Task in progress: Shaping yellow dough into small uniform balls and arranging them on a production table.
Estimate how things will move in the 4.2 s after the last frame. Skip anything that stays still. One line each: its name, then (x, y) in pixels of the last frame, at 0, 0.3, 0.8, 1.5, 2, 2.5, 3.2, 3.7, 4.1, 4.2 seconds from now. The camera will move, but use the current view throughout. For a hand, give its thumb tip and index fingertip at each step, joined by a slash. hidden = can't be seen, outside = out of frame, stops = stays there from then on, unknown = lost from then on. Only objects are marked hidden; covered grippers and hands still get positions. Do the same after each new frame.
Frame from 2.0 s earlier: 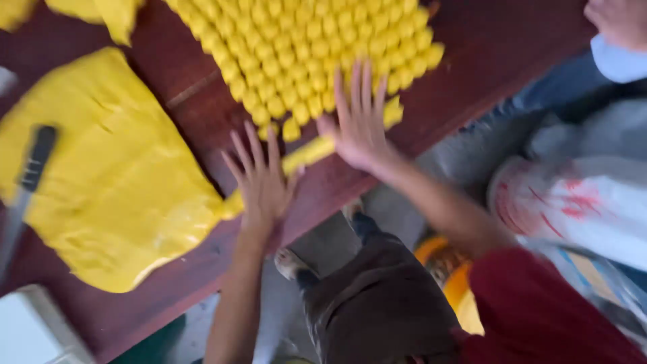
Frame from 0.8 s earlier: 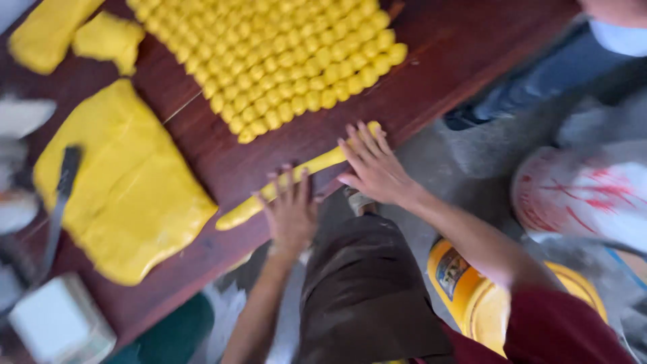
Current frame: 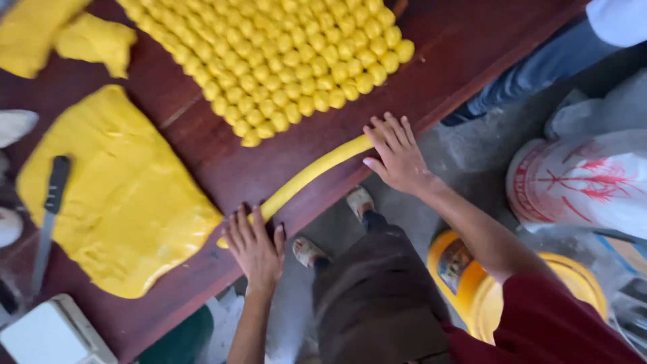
long yellow dough rope: (301, 179) (303, 187) (267, 228) (283, 190) (274, 175) (260, 196) (244, 181) (257, 171) (244, 176) (240, 187)
small yellow dough ball: hidden hidden hidden (274, 45) outside outside outside stops
small yellow dough ball: hidden hidden hidden hidden hidden hidden (311, 44) outside outside outside
left hand: (279, 227)/(254, 207) (343, 179)/(325, 148) (336, 222)/(328, 196) (262, 160)/(267, 157) (244, 158)/(248, 154) (248, 158)/(226, 117) (258, 138)/(259, 133) (236, 137)/(236, 129) (233, 139)/(218, 110) (261, 161)/(244, 126)
right hand: (366, 159)/(372, 124) (373, 145)/(376, 123) (322, 209)/(323, 197) (254, 40)/(251, 28) outside (249, 155)/(232, 128) (250, 33)/(256, 23) outside (240, 150)/(229, 135) (245, 158)/(234, 138)

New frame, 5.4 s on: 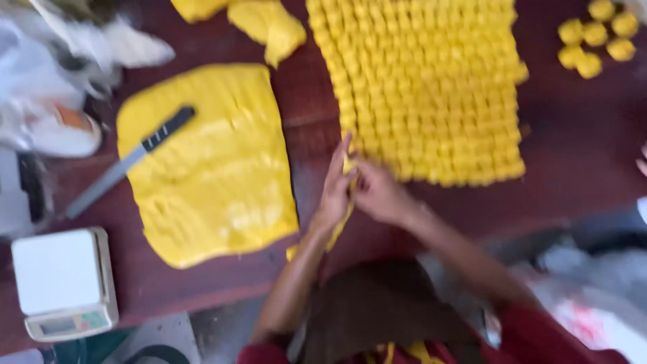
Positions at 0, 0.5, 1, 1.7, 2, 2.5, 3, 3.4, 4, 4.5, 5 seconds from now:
long yellow dough rope: (339, 217) (331, 243) (330, 207) (350, 233) (322, 201) (326, 184) (354, 215) (356, 198) (345, 167) (382, 171) (337, 176)
small yellow dough ball: hidden (387, 176) outside outside outside stops
small yellow dough ball: hidden hidden hidden (375, 202) (384, 102) outside stops
small yellow dough ball: hidden hidden hidden hidden hidden hidden (363, 184) (403, 106) outside stops
small yellow dough ball: hidden hidden hidden hidden hidden hidden hidden hidden hidden (390, 166) outside
left hand: (351, 173)/(342, 138) (368, 221)/(368, 216) (324, 177)/(325, 172) (365, 228)/(368, 208) (323, 190)/(326, 182) (319, 160)/(317, 147) (372, 217)/(360, 186) (349, 196)/(351, 193) (341, 134)/(334, 115) (388, 179)/(388, 154) (345, 171)/(347, 171)
right hand: (347, 194)/(342, 162) (379, 165)/(387, 160) outside (354, 210)/(363, 202) (384, 88)/(386, 79) (397, 23)/outside (353, 212)/(361, 194) (396, 83)/(403, 77) (392, 71)/(398, 45) (380, 171)/(383, 157) outside

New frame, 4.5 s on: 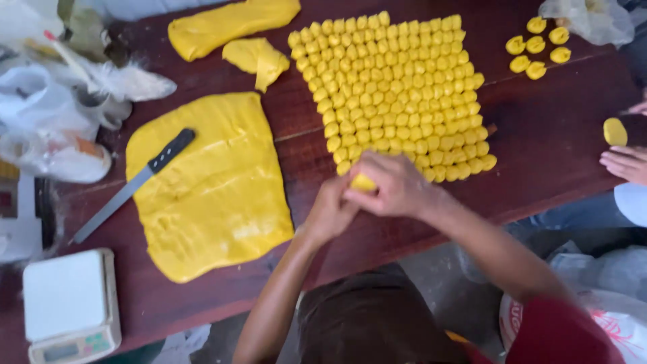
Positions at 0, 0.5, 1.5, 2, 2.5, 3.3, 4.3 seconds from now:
long yellow dough rope: (356, 186) (319, 194) (359, 195) (310, 192) (321, 181) (391, 185) (319, 198)
small yellow dough ball: (365, 182) outside (395, 14) stops
small yellow dough ball: hidden hidden (369, 174) outside outside stops
small yellow dough ball: hidden hidden hidden hidden hidden (408, 169) (424, 16)
left hand: (363, 195)/(362, 171) (327, 190)/(330, 189) (368, 203)/(368, 184) (323, 188)/(324, 185) (324, 169)/(318, 152) (402, 195)/(403, 184) (325, 176)/(317, 157)
right hand: (352, 186)/(354, 173) (417, 5)/outside (356, 185)/(362, 172) (424, 0)/outside (354, 152)/(352, 130) (390, 162)/(400, 157) (363, 119)/(360, 103)

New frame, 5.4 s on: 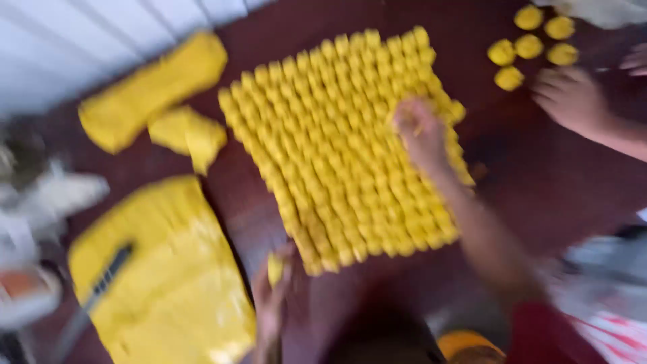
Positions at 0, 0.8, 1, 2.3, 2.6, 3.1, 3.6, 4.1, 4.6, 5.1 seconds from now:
long yellow dough rope: (275, 269) (286, 275) (281, 329) (296, 246) (291, 249) (260, 337) (262, 316) (258, 297) (196, 333) (267, 327)
small yellow dough ball: (409, 121) outside stops
left hand: (289, 267)/(291, 251) (271, 257)/(280, 223) (281, 305)/(291, 264) (265, 251)/(294, 229) (260, 240)/(296, 196) (279, 331)/(273, 309) outside/(252, 350) (227, 312)/(224, 291) (242, 298)/(250, 284) (211, 329)/(215, 316)
right hand: (393, 119)/(397, 112) (302, 254)/(294, 238) (287, 311)/(281, 288) unknown

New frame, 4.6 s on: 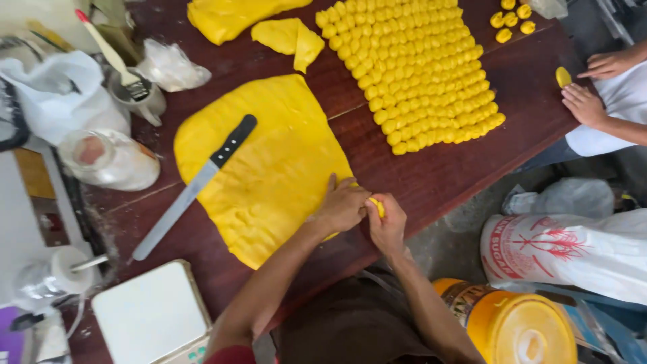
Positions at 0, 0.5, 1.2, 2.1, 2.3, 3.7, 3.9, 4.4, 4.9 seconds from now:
long yellow dough rope: (377, 207) (393, 226) (492, 202) outside (464, 9) outside stops
left hand: (366, 209)/(369, 200) (364, 220)/(367, 209) (386, 136)/(389, 132) (395, 105)/(383, 98) (395, 103)/(383, 98) (390, 115)/(378, 107) (391, 113)/(378, 104) (314, 188)/(291, 167) (309, 176)/(289, 157)
right hand: (370, 200)/(373, 198) (392, 220)/(394, 209) (503, 191)/(499, 192) outside (478, 2)/(480, 3) unknown

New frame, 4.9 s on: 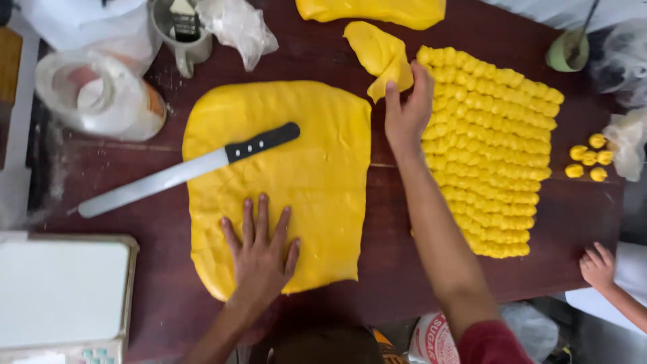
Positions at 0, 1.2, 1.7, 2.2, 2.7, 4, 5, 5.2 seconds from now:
folded yellow dough scrap: (382, 59) (456, 342) (439, 309) (437, 316) (446, 337) (450, 306) (441, 320) (428, 319)
left hand: (296, 241)/(285, 209) (435, 344)/(434, 305) (403, 316)/(399, 296) (416, 335)/(422, 320) (434, 361)/(444, 343) (440, 361)/(445, 324) (432, 335)/(439, 307) (448, 333)/(440, 299)
right hand: (388, 86)/(412, 66) outside (480, 330)/(498, 319) (477, 313)/(486, 312) (474, 332)/(479, 331) (434, 350)/(448, 319) (465, 340)/(468, 324) (451, 311)/(455, 306)

